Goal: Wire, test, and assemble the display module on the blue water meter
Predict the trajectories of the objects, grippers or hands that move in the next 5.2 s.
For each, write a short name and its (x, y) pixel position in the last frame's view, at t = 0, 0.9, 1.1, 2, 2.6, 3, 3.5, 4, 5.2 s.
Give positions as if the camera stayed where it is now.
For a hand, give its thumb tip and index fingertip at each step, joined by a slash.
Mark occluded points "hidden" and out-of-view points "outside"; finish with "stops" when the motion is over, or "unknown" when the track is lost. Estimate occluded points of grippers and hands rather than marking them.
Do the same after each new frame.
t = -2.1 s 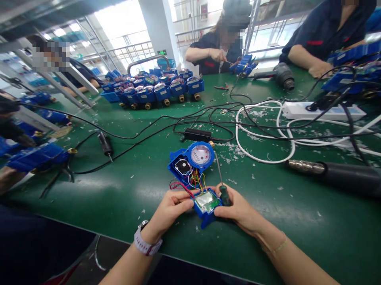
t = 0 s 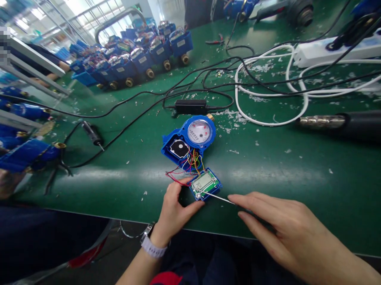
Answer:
blue LCD display module: (205, 185) (204, 185) (204, 185) (207, 186) (220, 174) (217, 181) (210, 186) (203, 187) (191, 193)
green-handled screwdriver: (231, 202) (213, 200) (226, 203) (232, 202) (230, 186) (232, 183) (236, 184) (244, 193) (239, 215)
left hand: (200, 199)/(192, 179) (200, 199)/(193, 179) (199, 198)/(193, 178) (200, 200)/(192, 181) (207, 195)/(207, 189) (214, 209)/(208, 170) (203, 208)/(225, 177) (200, 212)/(212, 169) (192, 209)/(184, 184)
right hand: (247, 210)/(226, 200) (232, 213)/(211, 201) (226, 205)/(211, 199) (237, 205)/(224, 203) (221, 188)/(236, 187) (219, 196)/(235, 193) (221, 194)/(233, 195) (245, 202)/(243, 196) (247, 218)/(230, 211)

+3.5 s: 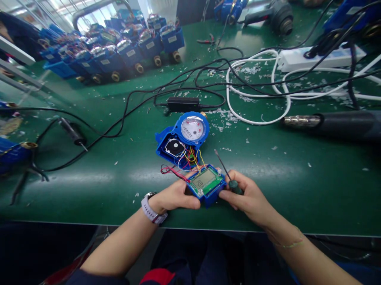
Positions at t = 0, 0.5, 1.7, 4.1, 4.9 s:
blue LCD display module: (206, 183) (199, 185) (186, 192) (198, 198) (185, 208)
green-handled screwdriver: (230, 180) (238, 188) (235, 209) (255, 221) (226, 236)
left hand: (201, 205)/(219, 173) (197, 209)/(207, 167) (188, 207)/(179, 183) (193, 205)/(201, 179) (184, 230)/(193, 188)
right hand: (217, 191)/(227, 191) (239, 197)/(237, 191) (242, 212)/(226, 206) (264, 238)/(247, 224) (248, 244)/(227, 244)

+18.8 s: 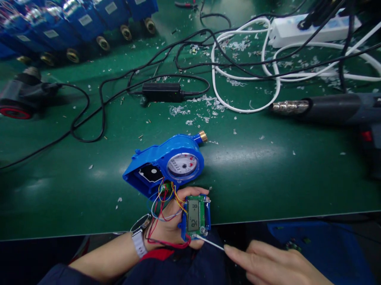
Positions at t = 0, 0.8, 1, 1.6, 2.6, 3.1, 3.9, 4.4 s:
green-handled screwdriver: hidden hidden hidden hidden (232, 225) (220, 239) (206, 240) (201, 239)
left hand: (200, 245)/(197, 195) (204, 249)/(201, 194) (203, 251)/(203, 195) (201, 245)/(200, 194) (203, 247)/(200, 193) (197, 239)/(200, 194) (205, 251)/(201, 195) (185, 218)/(199, 195)

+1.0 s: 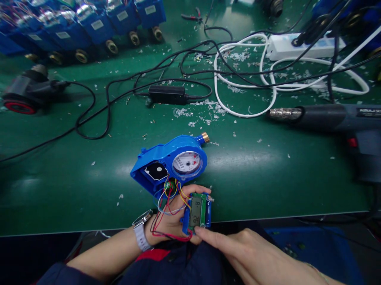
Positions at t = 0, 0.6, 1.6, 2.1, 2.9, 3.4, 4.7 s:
green-handled screwdriver: hidden hidden (231, 220) (221, 231) (207, 234) (202, 234) hidden
left hand: (204, 243)/(204, 192) (203, 238)/(202, 191) (204, 241)/(202, 190) (199, 232)/(201, 192) (206, 244)/(203, 192) (188, 212)/(201, 192) (188, 215)/(201, 193)
right hand: (233, 252)/(196, 233) (224, 255)/(195, 232) (269, 240)/(240, 239) (250, 237)/(227, 234) (247, 247)/(209, 237) (240, 245)/(202, 232) (218, 250)/(191, 233)

